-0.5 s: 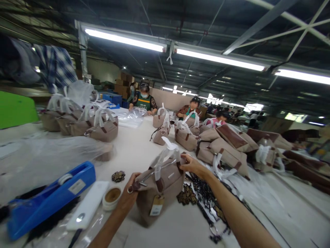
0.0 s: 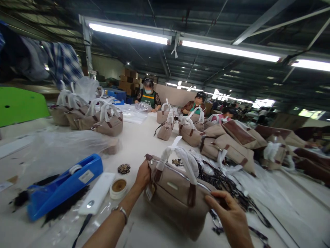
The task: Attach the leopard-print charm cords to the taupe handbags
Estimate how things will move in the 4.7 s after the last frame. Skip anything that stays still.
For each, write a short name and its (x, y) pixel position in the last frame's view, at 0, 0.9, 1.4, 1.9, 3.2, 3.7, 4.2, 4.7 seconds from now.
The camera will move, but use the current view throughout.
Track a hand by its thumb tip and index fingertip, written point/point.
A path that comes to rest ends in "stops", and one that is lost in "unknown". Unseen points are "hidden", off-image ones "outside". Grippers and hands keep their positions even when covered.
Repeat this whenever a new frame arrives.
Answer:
taupe handbag with white-wrapped handles: (178, 196) (168, 196) stops
leopard-print charm with black cord and ring: hidden hidden (218, 216) (220, 217) outside outside outside outside
left hand: (153, 162)/(156, 162) (143, 194)/(141, 179) unknown
right hand: (208, 196)/(211, 195) (197, 210)/(200, 198) (220, 217)/(218, 217) (219, 207)/(219, 208) outside outside outside outside

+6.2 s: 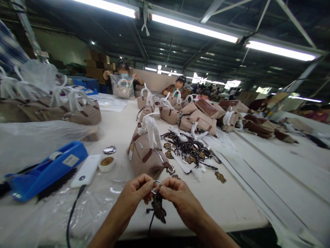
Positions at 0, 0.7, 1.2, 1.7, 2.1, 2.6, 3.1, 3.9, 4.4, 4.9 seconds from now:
leopard-print charm with black cord and ring: (158, 204) (161, 202) (161, 199) (162, 196) (164, 198) (158, 196) (159, 195) (160, 188) (156, 162) (163, 163)
left hand: (155, 180)/(154, 190) (165, 184)/(160, 195) (162, 183)/(162, 186) (159, 182)/(160, 189) (165, 191)/(165, 186) (158, 180)/(162, 184) (161, 182)/(156, 191) (158, 175)/(156, 183) (153, 147)/(156, 144) (160, 145)/(159, 147)
right hand: (160, 190)/(159, 192) (162, 189)/(161, 189) (165, 184)/(166, 187) (168, 184)/(168, 188) (169, 181)/(169, 185) (166, 185)/(167, 189) (161, 191)/(159, 197) (164, 170)/(164, 179) (160, 150)/(161, 157) (168, 150)/(164, 156)

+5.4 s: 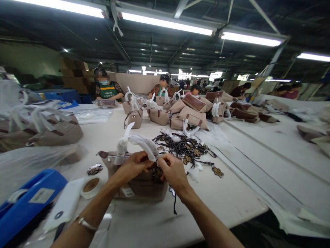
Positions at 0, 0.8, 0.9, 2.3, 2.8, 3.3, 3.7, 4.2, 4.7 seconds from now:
taupe handbag with white-wrapped handles: (138, 178) (140, 193) (137, 189) (130, 181) (138, 172) (139, 179) (153, 176) (147, 176) (143, 183)
leopard-print charm with black cord and ring: (159, 174) (169, 195) (164, 196) (165, 179) (169, 178) (138, 238) (179, 193) (164, 194) (166, 180)
left hand: (155, 162)/(156, 162) (142, 158)/(142, 170) (135, 155)/(136, 165) (115, 164)/(114, 170) (144, 170)/(143, 161) (143, 163)/(144, 161) (160, 166)/(160, 161) (164, 163)/(161, 166) (164, 165)/(163, 166)
right hand: (159, 160)/(158, 164) (165, 177)/(165, 183) (159, 177)/(158, 184) (156, 163)/(157, 169) (165, 163)/(166, 168) (130, 236)/(137, 237) (174, 177)/(176, 184) (169, 172)/(172, 181) (172, 163)/(172, 168)

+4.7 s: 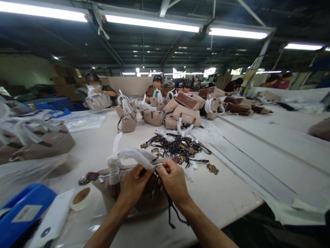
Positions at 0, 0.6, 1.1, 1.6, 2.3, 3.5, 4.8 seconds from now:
taupe handbag with white-wrapped handles: (135, 189) (135, 190) (134, 190) (135, 192) (140, 191) (144, 191) (144, 191)
leopard-print charm with black cord and ring: (160, 183) (157, 184) (159, 183) (159, 183) (157, 193) (134, 197) (134, 197)
right hand: (160, 166)/(161, 172) (160, 165)/(160, 170) (158, 162)/(157, 165) (151, 168)/(152, 175) (160, 180)/(160, 176) (199, 179)/(198, 182) (201, 187)/(201, 183)

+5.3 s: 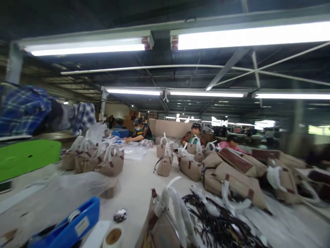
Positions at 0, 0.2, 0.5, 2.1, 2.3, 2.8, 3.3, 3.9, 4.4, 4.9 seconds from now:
taupe handbag with white-wrapped handles: (164, 231) (164, 231) (164, 231) (164, 231) outside outside outside outside outside outside

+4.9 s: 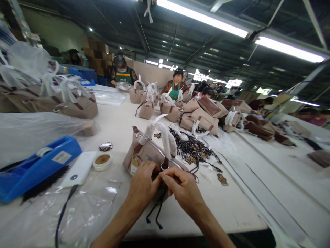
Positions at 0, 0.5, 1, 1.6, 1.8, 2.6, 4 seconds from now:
leopard-print charm with black cord and ring: (160, 186) (156, 182) (156, 183) (160, 183) (160, 185) (162, 175) (159, 179)
left hand: (161, 172)/(159, 174) (159, 173)/(159, 173) (160, 174)/(160, 174) (160, 169)/(160, 174) (160, 172)/(160, 174) (156, 167)/(156, 172) (151, 158)/(150, 158)
right hand: (164, 175)/(161, 178) (167, 175)/(162, 175) (168, 174)/(165, 181) (168, 173)/(163, 177) (169, 173)/(165, 179) (179, 180)/(175, 176) (177, 175)/(172, 177)

